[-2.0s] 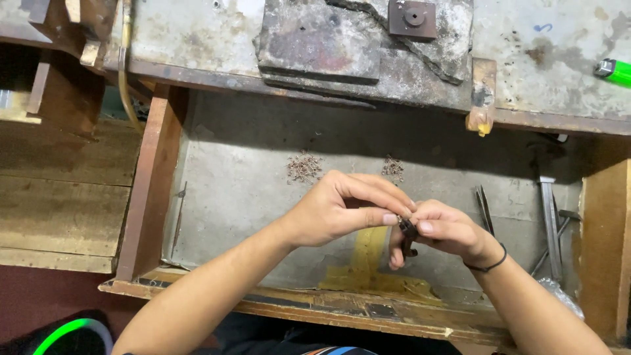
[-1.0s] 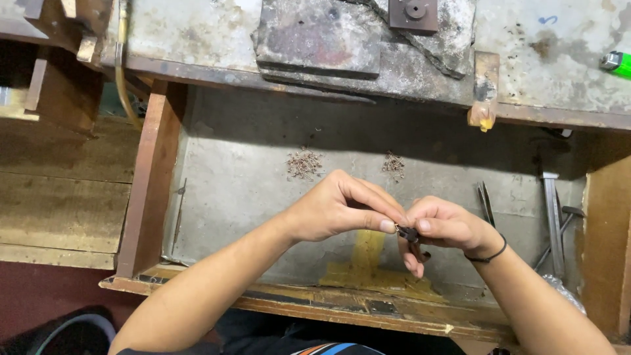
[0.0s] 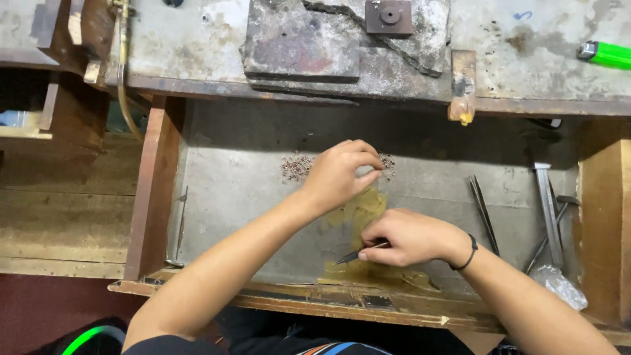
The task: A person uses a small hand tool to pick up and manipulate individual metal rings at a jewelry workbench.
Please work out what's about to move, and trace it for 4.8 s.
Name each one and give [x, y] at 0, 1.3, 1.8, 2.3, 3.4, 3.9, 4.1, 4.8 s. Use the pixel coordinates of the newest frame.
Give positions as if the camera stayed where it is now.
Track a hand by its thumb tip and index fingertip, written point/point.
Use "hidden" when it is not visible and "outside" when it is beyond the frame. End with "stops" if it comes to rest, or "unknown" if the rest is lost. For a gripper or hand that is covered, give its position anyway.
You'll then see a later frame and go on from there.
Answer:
small dark pliers: [359, 253] [362, 223] [365, 212] [386, 169] [382, 177] [380, 179] stops
tiny metal wire ring: hidden hidden hidden [348, 136] [367, 163] stops
left hand: [377, 173]/[381, 169] [309, 179]/[312, 174] [312, 175]/[313, 172] [338, 147]/[344, 135] [361, 168]/[362, 158] [360, 171]/[360, 158] [358, 170]/[358, 161] [358, 173]/[357, 165]
right hand: [361, 257]/[390, 249] [365, 230]/[386, 229] [367, 218]/[386, 219] [390, 174]/[403, 192] [388, 177]/[400, 201] [387, 182]/[400, 210] [386, 180]/[401, 207] [385, 182]/[395, 211]

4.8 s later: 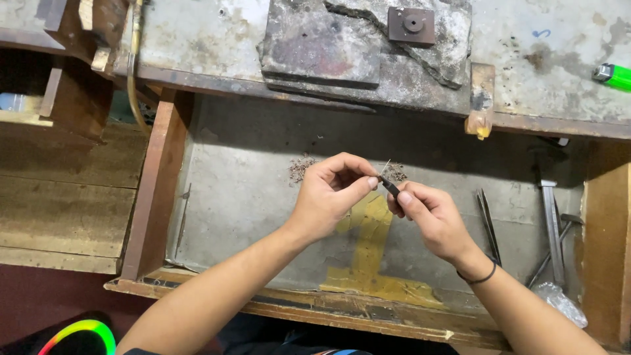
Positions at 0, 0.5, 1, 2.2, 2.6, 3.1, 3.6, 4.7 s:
small dark pliers: [392, 189] [395, 186] [394, 185] [396, 180] [402, 180] [399, 180] [405, 182] [406, 181]
left hand: [375, 182]/[375, 174] [377, 180]/[376, 171] [375, 179]/[374, 169] [374, 179]/[372, 170] [377, 181]/[375, 173] [380, 181]/[382, 164] [383, 183]/[383, 164] [386, 191]/[384, 167]
right hand: [401, 192]/[409, 222] [402, 189]/[413, 211] [399, 190]/[413, 209] [402, 185]/[414, 204] [408, 184]/[419, 206] [406, 183]/[417, 207] [409, 186]/[421, 205] [407, 184]/[418, 202]

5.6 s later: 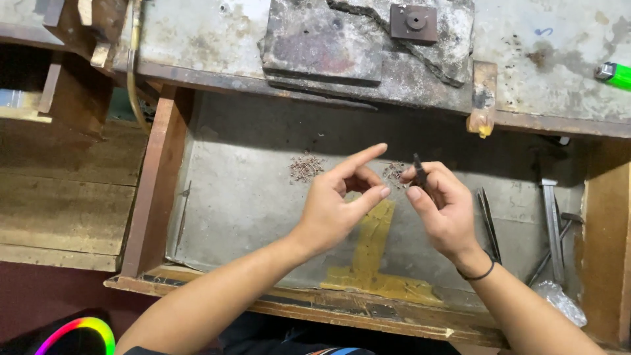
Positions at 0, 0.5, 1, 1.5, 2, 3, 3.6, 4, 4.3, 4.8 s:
small dark pliers: [420, 175] [440, 172] [421, 182] [421, 184] [423, 188] [405, 189] stops
tiny metal wire ring: [397, 183] [400, 188] [391, 192] [391, 194] [392, 196] [392, 184] [392, 183] stops
left hand: [388, 190]/[383, 146] [389, 203]/[394, 165] [389, 191]/[394, 179] [389, 191]/[395, 179] [392, 191]/[395, 178] [389, 187]/[390, 173] stops
right hand: [409, 185]/[412, 196] [407, 184]/[408, 182] [389, 196]/[394, 189] [388, 199]/[391, 190] [388, 199]/[392, 193] [406, 193]/[419, 213] [404, 192]/[417, 216] stops

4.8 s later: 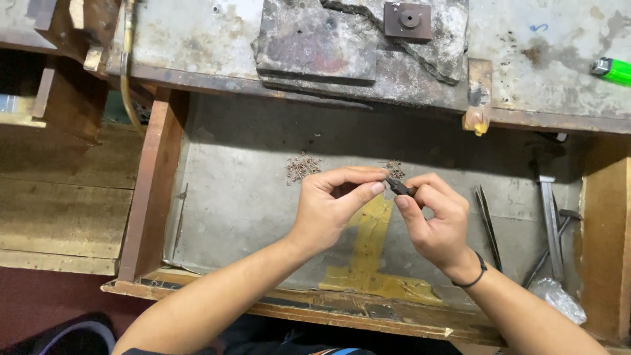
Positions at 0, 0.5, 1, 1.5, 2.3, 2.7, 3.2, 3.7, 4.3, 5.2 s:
small dark pliers: [399, 187] [400, 188] [394, 195] [397, 202] [400, 203] [396, 196] [398, 195] [397, 192] [397, 196] [397, 198]
right hand: [399, 189]/[415, 217] [400, 192]/[409, 217] [408, 203]/[408, 224] [411, 205]/[394, 223] [414, 205]/[413, 229] [407, 205]/[406, 229] [407, 201]/[409, 226] [403, 200]/[404, 222] [405, 200]/[411, 228] [410, 201]/[413, 230]

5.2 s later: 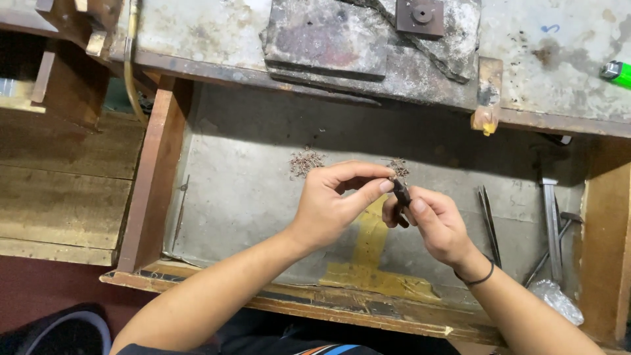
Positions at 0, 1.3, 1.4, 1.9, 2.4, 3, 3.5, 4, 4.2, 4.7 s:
small dark pliers: [402, 195] [412, 237] [413, 241] [413, 239] [367, 267] [365, 267] [364, 255] [378, 210] [378, 208] [386, 200]
tiny metal wire ring: [393, 179] [398, 226] [399, 230] [398, 228] [397, 188] hidden hidden hidden hidden hidden
left hand: [388, 183]/[391, 170] [397, 228]/[410, 218] [396, 233]/[410, 222] [395, 232]/[407, 221] [391, 190]/[399, 182] [388, 159]/[397, 151] [372, 144]/[379, 138] [307, 178]/[311, 182] [313, 179]/[314, 179] [326, 164]/[334, 160]
right hand: [415, 199]/[417, 227] [421, 230]/[398, 263] [421, 232]/[401, 265] [422, 228]/[409, 263] [372, 265]/[400, 265] [372, 269]/[396, 266] [366, 257]/[390, 257] [380, 214]/[400, 224] [381, 211]/[403, 222] [387, 202]/[405, 217]

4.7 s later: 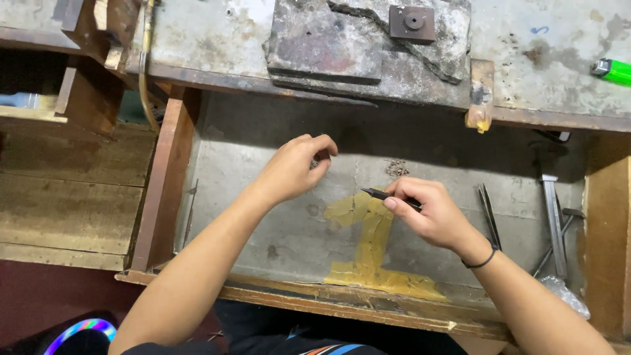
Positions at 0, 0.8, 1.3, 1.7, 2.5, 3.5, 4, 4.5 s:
small dark pliers: [385, 196] [404, 173] [406, 163] [407, 169] [400, 171] [408, 163] stops
tiny metal wire ring: hidden [373, 152] [385, 142] [382, 152] [386, 160] [380, 163] [387, 160] [389, 160]
left hand: [326, 163]/[334, 159] [366, 145]/[365, 133] [381, 153]/[380, 141] [381, 161]/[379, 149] [378, 166]/[377, 154] [377, 167]/[376, 157] [382, 169]/[384, 152] [382, 172]/[385, 153]
right hand: [386, 198]/[403, 212] [410, 175]/[420, 200] [411, 168]/[419, 192] [413, 175]/[420, 197] [405, 175]/[415, 199] [411, 167]/[421, 193] [410, 170]/[419, 192] [410, 171]/[419, 189]

